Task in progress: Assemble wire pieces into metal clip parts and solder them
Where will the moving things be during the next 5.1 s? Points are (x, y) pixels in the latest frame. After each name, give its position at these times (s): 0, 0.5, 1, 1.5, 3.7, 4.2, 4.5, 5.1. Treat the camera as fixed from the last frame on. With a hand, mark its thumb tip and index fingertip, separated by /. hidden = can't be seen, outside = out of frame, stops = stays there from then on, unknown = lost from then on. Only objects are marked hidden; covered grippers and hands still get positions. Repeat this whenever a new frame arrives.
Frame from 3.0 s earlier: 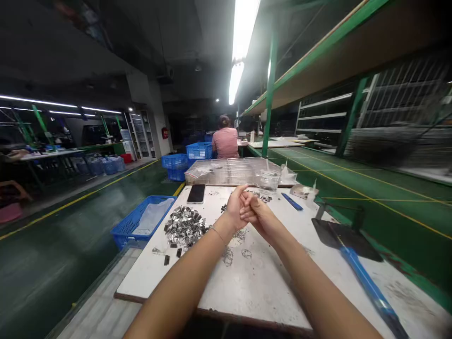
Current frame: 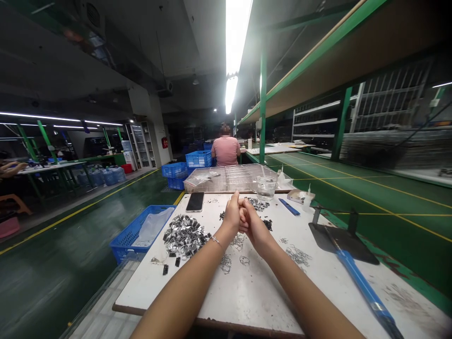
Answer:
left hand: (239, 190)/(246, 213) (250, 199)/(258, 223) (251, 194)/(263, 205) (253, 199)/(259, 232) (268, 216)/(286, 223) (259, 207)/(280, 230) (264, 207)/(283, 229) (229, 196)/(240, 191)
right hand: (243, 198)/(245, 220) (256, 201)/(263, 224) (267, 194)/(263, 199) (250, 198)/(244, 209) unknown

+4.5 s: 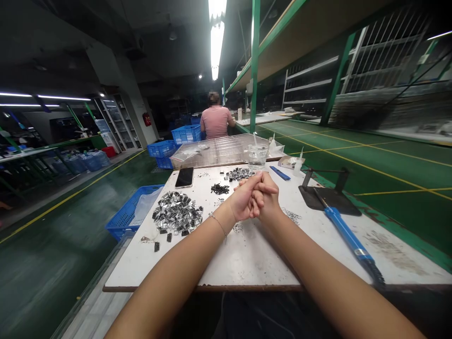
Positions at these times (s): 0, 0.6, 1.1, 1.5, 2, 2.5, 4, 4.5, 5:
left hand: (258, 174)/(278, 193) (220, 166)/(232, 159) (221, 174)/(232, 171) (220, 176)/(228, 171) (199, 168)/(198, 164) (206, 177)/(209, 176) unknown

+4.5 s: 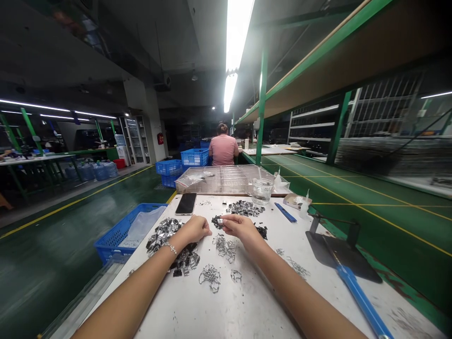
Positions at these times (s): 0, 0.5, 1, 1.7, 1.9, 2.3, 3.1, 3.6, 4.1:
small metal clip: (220, 220) (222, 219) (223, 219) (223, 215) (221, 214) (221, 214) (223, 215) stops
left hand: (213, 233)/(206, 234) (215, 231)/(209, 234) (219, 213)/(219, 211) (222, 213)/(221, 212) (222, 213)/(217, 213) (222, 214)/(221, 216) (222, 212)/(221, 212) (225, 213)/(225, 214) (226, 214)/(225, 215)
right hand: (223, 220)/(221, 219) (225, 218)/(225, 215) (226, 219)/(225, 216) (224, 215)/(224, 213) (223, 215)/(224, 214) (223, 215)/(224, 215) (224, 212)/(234, 216) stops

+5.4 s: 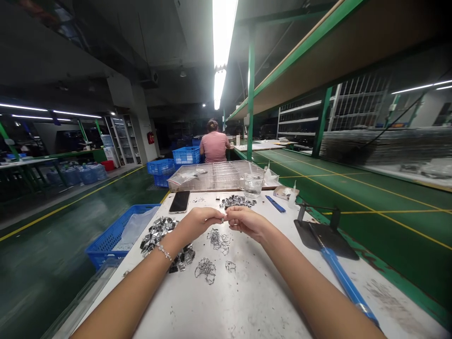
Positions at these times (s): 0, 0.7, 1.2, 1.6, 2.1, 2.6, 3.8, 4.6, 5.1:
blue soldering iron: (334, 264) (334, 264) (345, 277) (352, 286) outside outside outside outside (337, 272)
small metal clip: (225, 218) (249, 239) (280, 300) (268, 278) (261, 265) (260, 258) (262, 259) (262, 262) (266, 277)
left hand: (222, 223)/(225, 220) (239, 252)/(252, 252) (281, 311)/(277, 311) (266, 276)/(260, 282) (259, 262)/(258, 269) (257, 257)/(258, 262) (257, 260)/(258, 259) (261, 264)/(260, 263) (266, 283)/(263, 286)
right hand: (223, 215)/(226, 217) (257, 217)/(252, 224) (355, 299)/(332, 277) (361, 291)/(347, 286) outside outside outside outside (344, 266)/(321, 261)

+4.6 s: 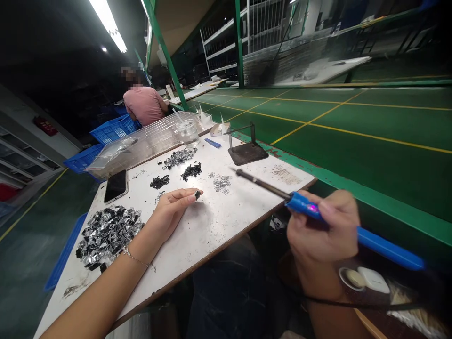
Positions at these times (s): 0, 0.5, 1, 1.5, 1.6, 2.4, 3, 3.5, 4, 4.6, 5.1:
blue soldering iron: (315, 210) (254, 170) stops
small metal clip: (198, 194) (202, 203) (197, 199) (203, 206) (204, 208) (208, 201) (208, 201) (208, 192) (208, 193) (207, 195) (209, 197)
left hand: (196, 197)/(197, 196) (203, 208)/(201, 211) (197, 205)/(202, 205) (204, 210)/(207, 211) (205, 212)/(205, 208) (170, 180)/(172, 184) (192, 189)/(193, 193) (195, 182)/(201, 179) (198, 187)/(202, 185) (202, 189)/(206, 192) (207, 195)/(211, 195)
right hand: (313, 196)/(319, 210) (257, 163)/(245, 168) (214, 192)/(210, 184) (206, 205)/(208, 213) (206, 201)/(206, 211) (208, 197)/(205, 200) (207, 199)/(204, 203) (211, 190)/(208, 192) (212, 191)/(210, 191) (210, 193)/(209, 195) (210, 193)/(211, 198)

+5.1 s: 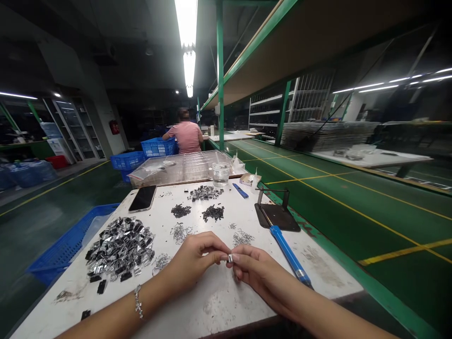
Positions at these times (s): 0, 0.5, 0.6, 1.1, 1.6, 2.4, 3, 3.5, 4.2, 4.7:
blue soldering iron: (280, 240) (280, 240) (280, 240) (280, 240) (280, 240) (293, 266) (313, 308) (309, 304) (316, 311) (353, 323)
small metal clip: (230, 258) (232, 251) (232, 250) (226, 251) (223, 251) (220, 245) (221, 246) (222, 247) stops
left hand: (228, 254)/(231, 256) (228, 253)/(230, 257) (229, 256)/(228, 261) (225, 255)/(222, 261) (227, 254)/(220, 257) (218, 247)/(208, 254) (219, 248)/(211, 254) (220, 250)/(212, 256) (222, 255)/(217, 255) (222, 254)/(219, 256)
right hand: (233, 256)/(232, 260) (235, 248)/(236, 255) (235, 250)/(236, 256) (233, 262)/(224, 252) (243, 275)/(235, 241) unknown

